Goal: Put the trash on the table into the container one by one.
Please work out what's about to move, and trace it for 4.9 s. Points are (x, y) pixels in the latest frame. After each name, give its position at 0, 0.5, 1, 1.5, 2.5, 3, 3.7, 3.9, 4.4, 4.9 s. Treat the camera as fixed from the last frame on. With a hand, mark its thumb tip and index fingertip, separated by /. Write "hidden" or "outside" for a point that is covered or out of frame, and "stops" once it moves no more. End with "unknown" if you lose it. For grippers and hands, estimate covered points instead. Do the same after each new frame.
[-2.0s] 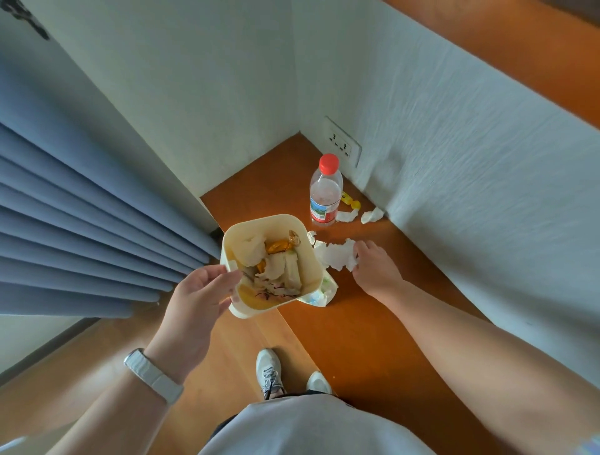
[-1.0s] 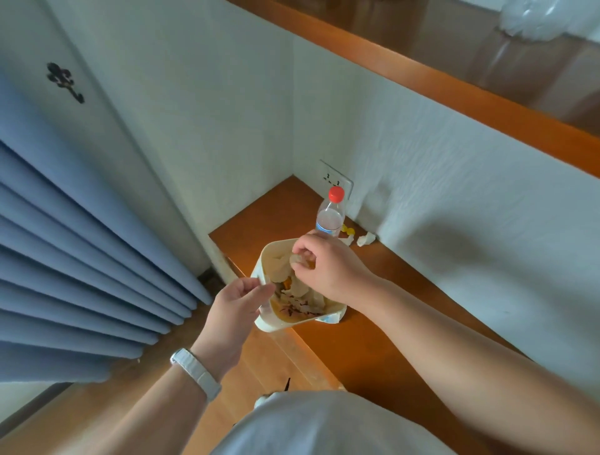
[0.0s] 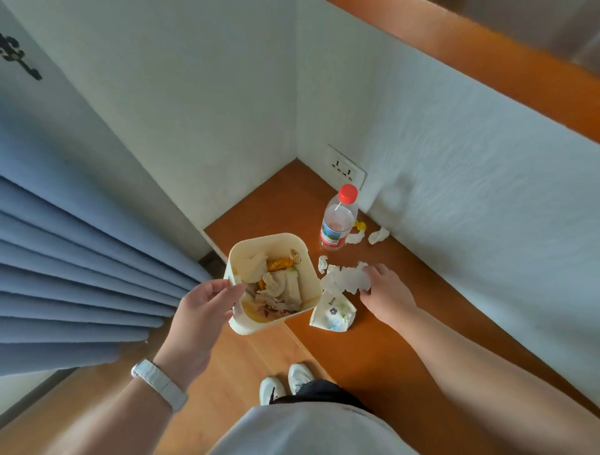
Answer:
cream plastic container: (272, 282) (286, 271) (297, 277) (288, 273) (276, 262) (281, 264) (272, 263) (270, 263) (259, 268) (273, 266)
white tissue scrap: (362, 268) (368, 277) (367, 261) (282, 252) hidden hidden hidden hidden hidden hidden
white tissue scrap: (353, 280) (353, 280) (353, 280) (353, 280) (353, 280) (339, 255) (265, 264) (263, 264) (251, 270) (265, 268)
white tissue scrap: (333, 280) (333, 280) (333, 280) (333, 280) (333, 280) (333, 280) (333, 280) (333, 280) (332, 280) (346, 277)
left hand: (241, 282)/(242, 287) (256, 274)/(256, 277) (267, 277)/(268, 282) (262, 272)/(264, 277) (244, 262)/(247, 266) (249, 261)/(251, 267) (242, 261)/(245, 267) (239, 262)/(241, 267) (227, 270)/(230, 275) (241, 265)/(242, 269)
right hand: (359, 289)/(361, 265) (371, 279)/(370, 280) (372, 267)/(374, 270) (296, 253)/(294, 249) (361, 282)/(359, 284) (340, 260)/(342, 260) (307, 242)/(304, 235) (335, 254)/(333, 246) (337, 284)/(336, 274) (353, 279)/(353, 274)

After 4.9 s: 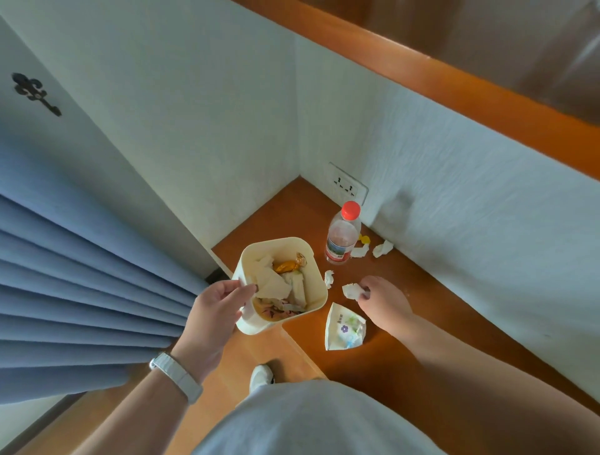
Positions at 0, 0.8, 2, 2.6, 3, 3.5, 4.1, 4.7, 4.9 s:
cream plastic container: (280, 283) (277, 287) (292, 296) (327, 303) (344, 306) (347, 308) (339, 293) (283, 279) (278, 279)
flattened paper cup: (345, 328) (345, 328) (345, 329) (397, 282) (363, 319) (341, 333) (338, 324) (278, 308) (274, 308)
white tissue scrap: (352, 291) (275, 290) (285, 297) (321, 304) (330, 302) (343, 301) (335, 284) (277, 275) (271, 275)
left hand: (249, 283)/(251, 287) (249, 284)/(251, 289) (261, 295)/(263, 297) (291, 305)/(295, 307) (314, 312)/(316, 311) (317, 315)/(315, 308) (309, 295)/(311, 293) (249, 287)/(254, 287) (243, 289)/(249, 287)
right hand: (360, 292)/(359, 287) (287, 274)/(287, 254) (347, 338)/(357, 311) (402, 292)/(402, 291) (368, 319)/(373, 325) (354, 333)/(348, 330) (354, 306)/(349, 301) (351, 302)/(347, 285) (350, 297)/(348, 292)

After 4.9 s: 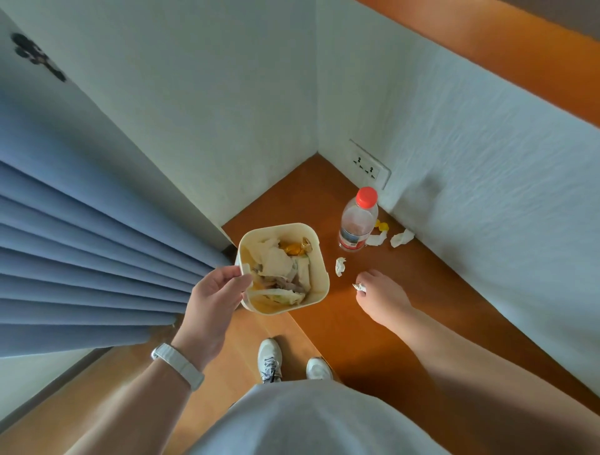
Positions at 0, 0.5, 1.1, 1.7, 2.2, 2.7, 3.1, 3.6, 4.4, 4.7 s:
cream plastic container: (282, 267) (291, 269) (276, 270) (278, 262) (279, 258) (280, 257) (266, 258) (279, 252) (308, 262) (299, 268)
flattened paper cup: (276, 298) (282, 297) (271, 299) (272, 292) (273, 286) (273, 285) (261, 287) (271, 280) (300, 290) (291, 296)
white tissue scrap: (360, 288) (338, 245) hidden hidden hidden hidden hidden hidden hidden hidden
small twisted tissue wad: (340, 266) (340, 266) (340, 266) (340, 266) (339, 275) (328, 237) (286, 260) hidden hidden hidden
crumpled white tissue: (402, 238) (402, 238) (402, 238) (402, 238) (402, 238) (402, 238) (402, 238) (402, 238) (394, 246) (385, 265)
left hand: (246, 275)/(251, 274) (256, 269)/(261, 270) (246, 275)/(252, 275) (243, 266)/(248, 266) (245, 262)/(249, 262) (245, 257)/(251, 258) (236, 257)/(241, 260) (243, 250)/(255, 248) (276, 260)/(279, 260) (266, 266)/(270, 268)
right hand: (360, 287)/(359, 282) (328, 249)/(329, 241) (267, 277)/(263, 257) (346, 275)/(340, 263) (339, 275)/(335, 268) (322, 242)/(323, 230) (278, 263)/(277, 247) (328, 255)/(328, 250) (399, 255)/(397, 241) (387, 271)/(387, 267)

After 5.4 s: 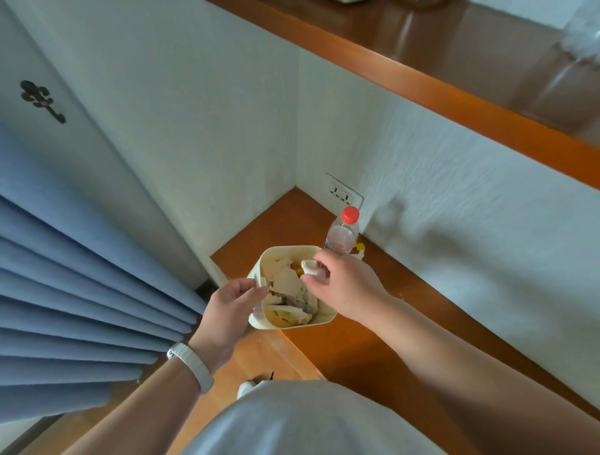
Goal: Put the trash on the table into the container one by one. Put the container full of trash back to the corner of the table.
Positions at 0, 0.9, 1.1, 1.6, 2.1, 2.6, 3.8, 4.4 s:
cream plastic container: (292, 287) (295, 276) (293, 275) (283, 269) (282, 268) (273, 266) (259, 257) (270, 266)
plastic bottle with red cap: (342, 234) (342, 234) (341, 235) (359, 201) (302, 233) (280, 240) (286, 254) (295, 267)
flattened paper cup: (286, 314) (290, 301) (288, 299) (281, 292) (280, 290) (277, 286) (264, 280) (270, 290)
white tissue scrap: (357, 255) (357, 255) (357, 255) (357, 255) (357, 255) (357, 255) (348, 264) (337, 233)
left hand: (264, 284)/(266, 287) (266, 275)/(268, 276) (264, 274)/(266, 276) (254, 268)/(257, 271) (251, 265)/(255, 270) (250, 266)/(252, 273) (231, 265)/(237, 266) (236, 269)/(243, 271)
right hand: (305, 275)/(317, 272) (338, 240)/(362, 214) (327, 240)/(349, 212) (350, 207)/(370, 190) (296, 243)/(306, 222) (269, 258)/(282, 225) (351, 265)/(351, 261) (335, 232)/(334, 233)

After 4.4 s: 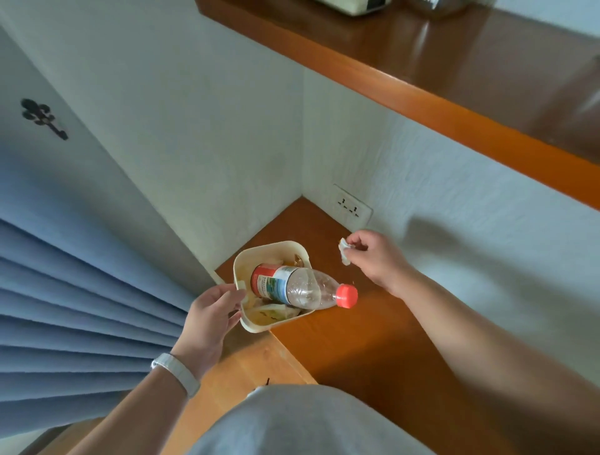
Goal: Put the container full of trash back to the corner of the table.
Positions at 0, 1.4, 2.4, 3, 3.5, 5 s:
cream plastic container: (275, 286) (275, 285) (265, 285) (268, 297) (285, 269) (280, 200)
plastic bottle with red cap: (301, 287) (302, 290) (294, 292) (297, 296) (309, 254) (296, 193)
flattened paper cup: (276, 311) (272, 313) (262, 313) (268, 322) (294, 285) (290, 218)
yellow candy wrapper: hidden (350, 249) (292, 248) (290, 272) (303, 234) (282, 176)
white tissue scrap: (345, 250) (290, 261) hidden hidden hidden hidden
left hand: (240, 290)/(247, 292) (246, 293)/(249, 292) (237, 286)/(242, 287) (235, 296)/(241, 300) (251, 275)/(259, 280) (274, 217)/(276, 220)
right hand: (343, 249)/(342, 251) (358, 267)/(353, 252) (303, 250)/(300, 244) (320, 264)/(320, 258) (313, 309)/(331, 260) (278, 219)/(307, 190)

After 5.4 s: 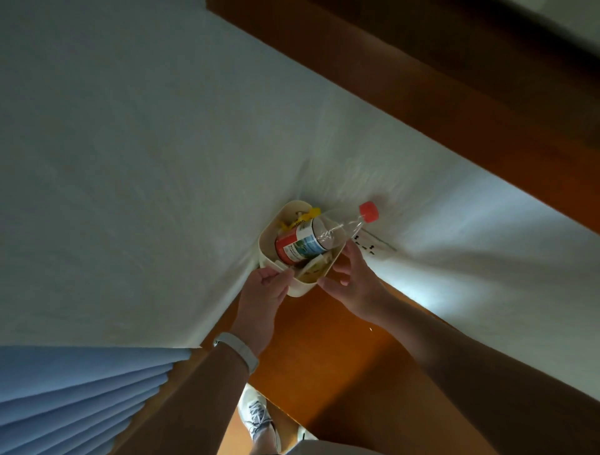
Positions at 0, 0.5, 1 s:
cream plastic container: (300, 248) (307, 235) (317, 244)
plastic bottle with red cap: (320, 235) (329, 226) (336, 229)
flattened paper cup: (315, 267) (322, 255) (332, 258)
yellow candy wrapper: (303, 218) (313, 209) (325, 212)
left hand: (294, 270)/(290, 267) (303, 254)/(299, 254) (285, 266)/(285, 256)
right hand: (312, 282)/(333, 232) (321, 263)/(340, 224) (351, 270)/(360, 243)

